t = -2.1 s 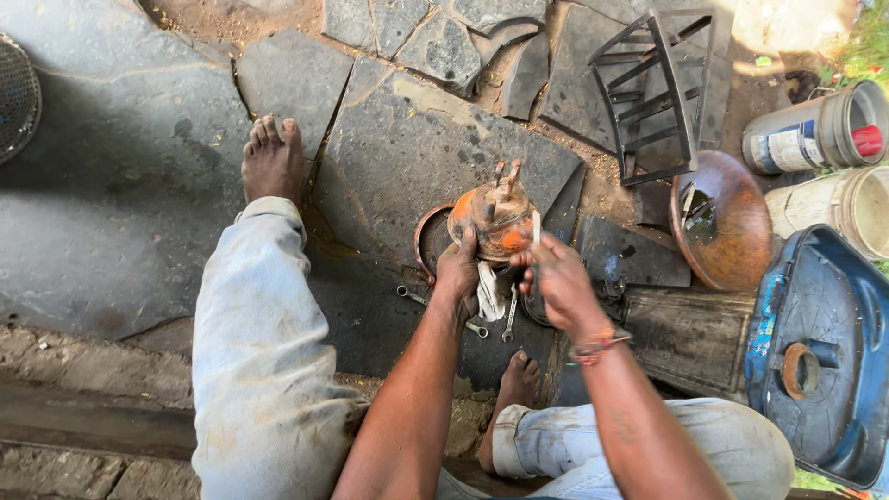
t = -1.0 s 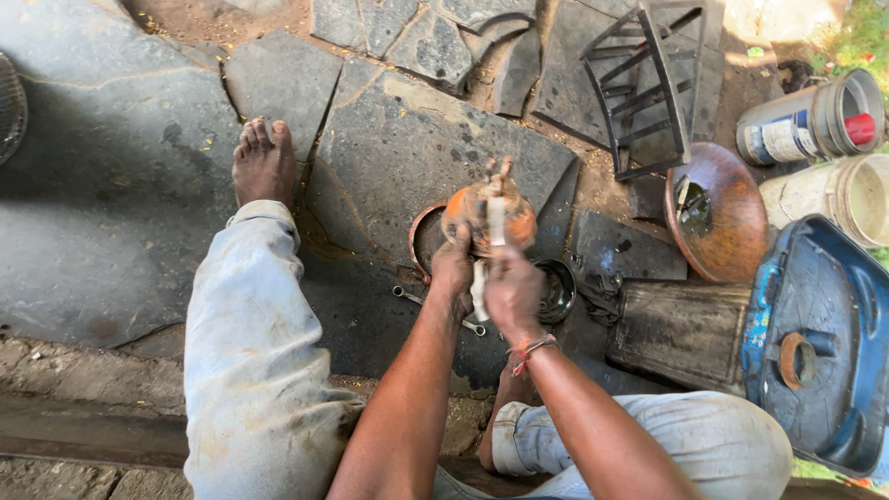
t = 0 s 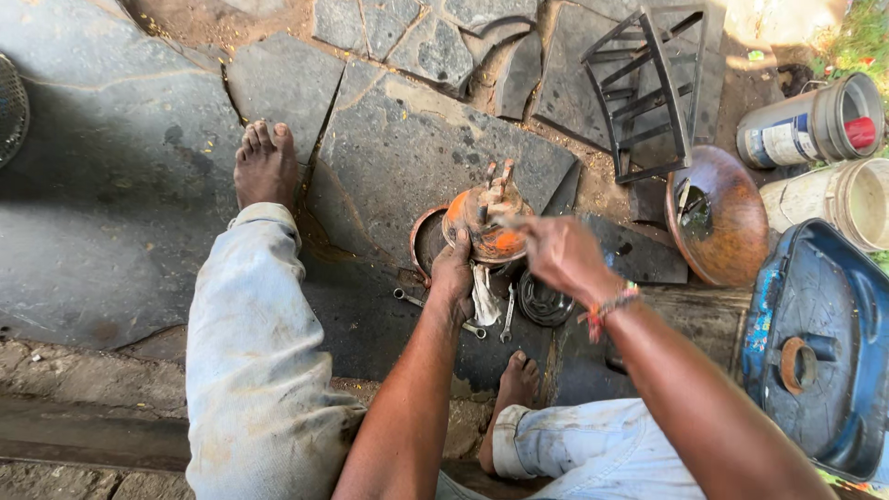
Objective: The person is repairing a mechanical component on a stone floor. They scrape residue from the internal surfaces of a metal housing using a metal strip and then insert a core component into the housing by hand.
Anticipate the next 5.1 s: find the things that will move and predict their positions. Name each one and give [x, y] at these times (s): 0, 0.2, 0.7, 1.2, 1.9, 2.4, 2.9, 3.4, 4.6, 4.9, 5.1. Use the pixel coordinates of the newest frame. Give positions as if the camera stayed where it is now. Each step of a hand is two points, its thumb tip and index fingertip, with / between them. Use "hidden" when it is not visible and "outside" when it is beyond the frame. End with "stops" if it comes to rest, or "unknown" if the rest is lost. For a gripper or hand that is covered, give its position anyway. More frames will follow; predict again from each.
thin metal scraper strip: [511, 222] [505, 226] [506, 226] [504, 215] [498, 218] [531, 208] [531, 223] [525, 229] [505, 238] [503, 254] [560, 220]
left hand: [460, 232]/[481, 231] [460, 232]/[481, 230] [459, 232]/[484, 232] [458, 230]/[481, 230] [456, 233]/[479, 234] [452, 229]/[477, 232] [447, 228]/[471, 233] [452, 229]/[472, 232] [450, 230]/[479, 229] [442, 233]/[476, 230] [438, 234]/[468, 233]
right hand: [531, 231]/[513, 223] [528, 223]/[508, 215] [525, 241]/[520, 233] [531, 228]/[525, 224] [522, 227]/[512, 223] [545, 226]/[535, 214] [529, 246]/[523, 234] [523, 246]/[520, 230] [505, 258]/[503, 253] [513, 271]/[513, 276] [550, 238]/[544, 250]

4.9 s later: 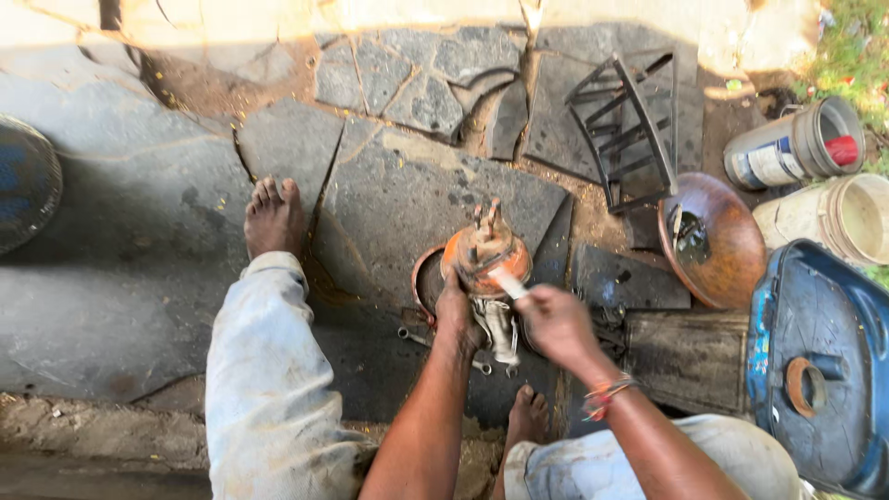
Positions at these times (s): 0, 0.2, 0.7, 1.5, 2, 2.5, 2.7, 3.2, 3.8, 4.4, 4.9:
orange metal housing with spring-loaded plate: [485, 256] [490, 263] [490, 270] [493, 266] [503, 257] [504, 259] [511, 262] [500, 268] stops
thin metal scraper strip: [510, 285] [565, 246] [536, 235] [538, 222] [582, 216] [545, 250] [561, 245] [549, 240] [540, 237] [547, 233] [537, 232]
left hand: [451, 268]/[484, 261] [446, 269]/[477, 265] [454, 258]/[485, 264] [481, 288]/[453, 263] [486, 285]/[462, 232] [485, 261]/[476, 244] [479, 259]/[482, 260] [465, 261]/[460, 251] [466, 257]/[452, 249] stops
right hand: [520, 301]/[522, 305] [556, 265]/[552, 277] [521, 243]/[504, 250] [517, 237]/[502, 231] [566, 238]/[558, 232] [547, 289]/[535, 267] [556, 279]/[556, 273] [537, 278]/[543, 276] [530, 277]/[538, 276] [530, 269]/[545, 272] [528, 266]/[536, 273]

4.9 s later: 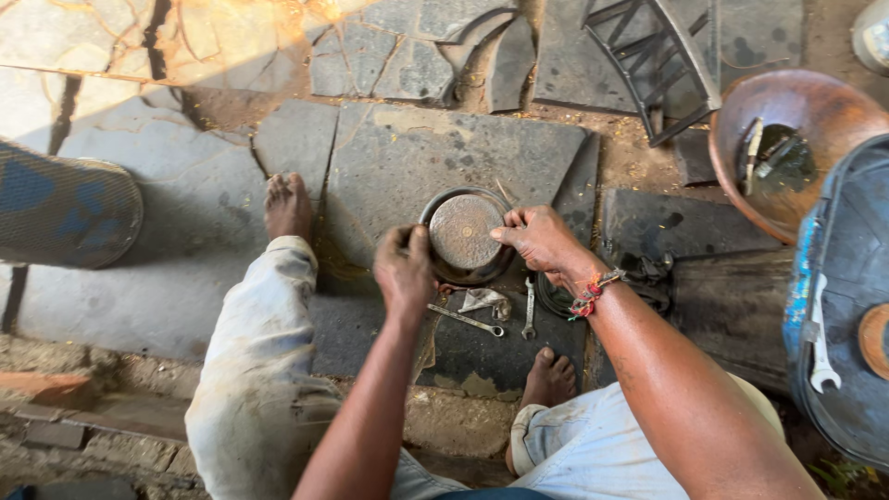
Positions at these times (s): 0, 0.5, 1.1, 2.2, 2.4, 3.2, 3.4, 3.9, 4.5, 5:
thin metal scraper strip: [506, 196] [510, 190] [485, 211] [488, 222] [506, 239] [518, 224] [520, 221] [487, 233] hidden hidden
left hand: [421, 230]/[419, 228] [470, 251]/[474, 238] [421, 226]/[487, 233] [403, 225]/[477, 230] [448, 231]/[464, 225] [458, 226]/[474, 227] [455, 227]/[473, 226] [482, 243]/[494, 236] [486, 246]/[498, 234] [492, 251]/[502, 234]
right hand: [500, 233]/[512, 239] [521, 220]/[512, 195] [497, 249]/[491, 220] [496, 266]/[492, 251] [525, 263]/[515, 234] [521, 259]/[526, 264] [529, 242]/[536, 252] [507, 240]/[494, 229] [505, 250]/[484, 216] [519, 250]/[498, 221]

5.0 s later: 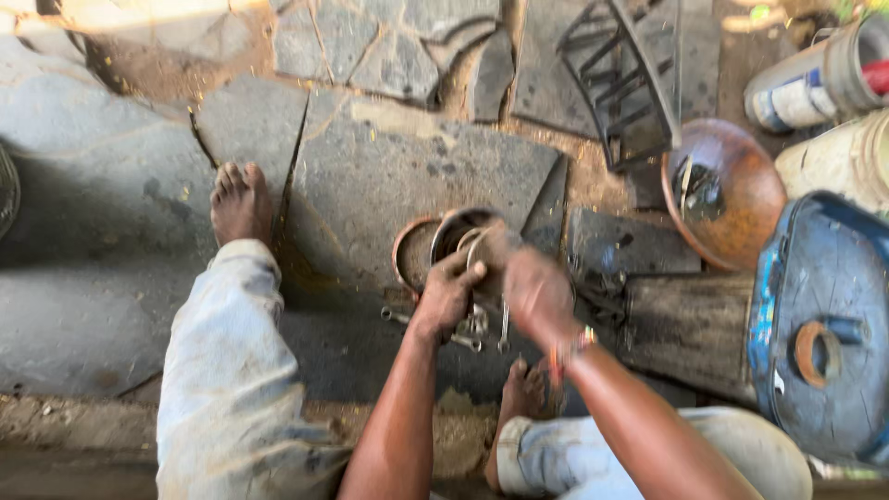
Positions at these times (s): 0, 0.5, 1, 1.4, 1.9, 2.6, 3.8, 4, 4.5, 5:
left hand: [486, 263]/[492, 245] [486, 265]/[491, 252] [486, 267]/[494, 254] [489, 267]/[492, 253] [489, 270]/[496, 255] [493, 285]/[494, 267] [496, 279]/[488, 253] [492, 281]/[481, 251] [502, 290]/[501, 306] [491, 278]/[488, 277]
right hand: [510, 264]/[491, 233] [514, 246]/[493, 221] [515, 260]/[492, 229] [513, 268]/[488, 233] [523, 269]/[493, 237] [493, 270]/[467, 250] [519, 251]/[490, 239] [507, 254]/[479, 231] [498, 263]/[470, 250] [496, 240]/[481, 231]

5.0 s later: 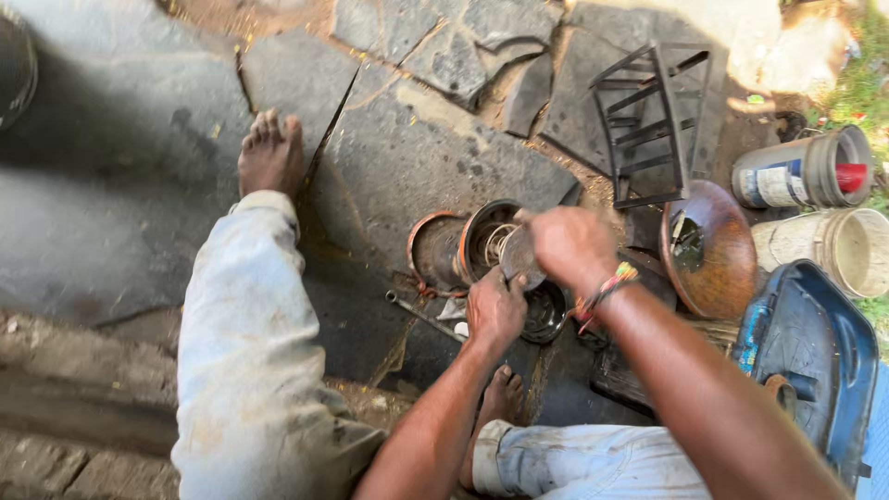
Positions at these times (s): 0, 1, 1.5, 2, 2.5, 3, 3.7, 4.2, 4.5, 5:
orange metal housing with spring-loaded plate: [497, 242] [492, 237] [494, 234] [530, 230] [508, 249] [484, 245] [490, 248] [482, 244] [479, 242] [490, 243]
thin metal scraper strip: hidden hidden [529, 201] [584, 204] [564, 236] [510, 207] [538, 230] [516, 225] [494, 237] [515, 227]
left hand: [516, 276]/[510, 275] [512, 267]/[502, 272] [517, 267]/[509, 264] [547, 261]/[534, 252] [519, 264]/[506, 263] [506, 270]/[498, 266] [516, 270]/[506, 260] [514, 271]/[508, 259] [511, 269]/[505, 251] [526, 291]/[504, 258]
right hand: [535, 241]/[517, 230] [519, 238]/[514, 239] [544, 204]/[541, 187] [589, 228]/[585, 228] [572, 249]/[566, 234] [530, 223]/[518, 204] [545, 247]/[531, 229] [540, 255]/[535, 238] [526, 264]/[515, 239] [542, 254]/[512, 237]

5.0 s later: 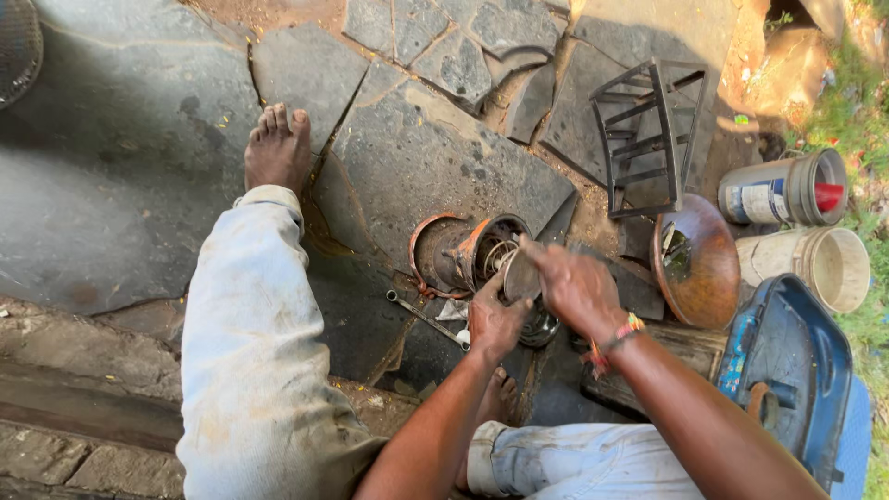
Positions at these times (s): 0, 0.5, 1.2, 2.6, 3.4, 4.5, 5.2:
orange metal housing with spring-loaded plate: [493, 256] [489, 258] [491, 261] [680, 286] [679, 330] [655, 283] [645, 273]
thin metal scraper strip: [520, 242] [507, 294] [584, 258] [803, 237] [681, 305] hidden [640, 317]
left hand: [526, 304]/[506, 271] [523, 297]/[508, 272] [478, 260]/[440, 243] [767, 384]/[864, 295] [713, 315]/[697, 244] [690, 252]/[693, 204] [674, 234]/[661, 195]
right hand: [545, 269]/[516, 251] [544, 304]/[509, 283] [589, 282]/[584, 268] [765, 270]/[748, 251] [680, 331]/[684, 292] [670, 332]/[659, 329] [646, 344]/[635, 334]

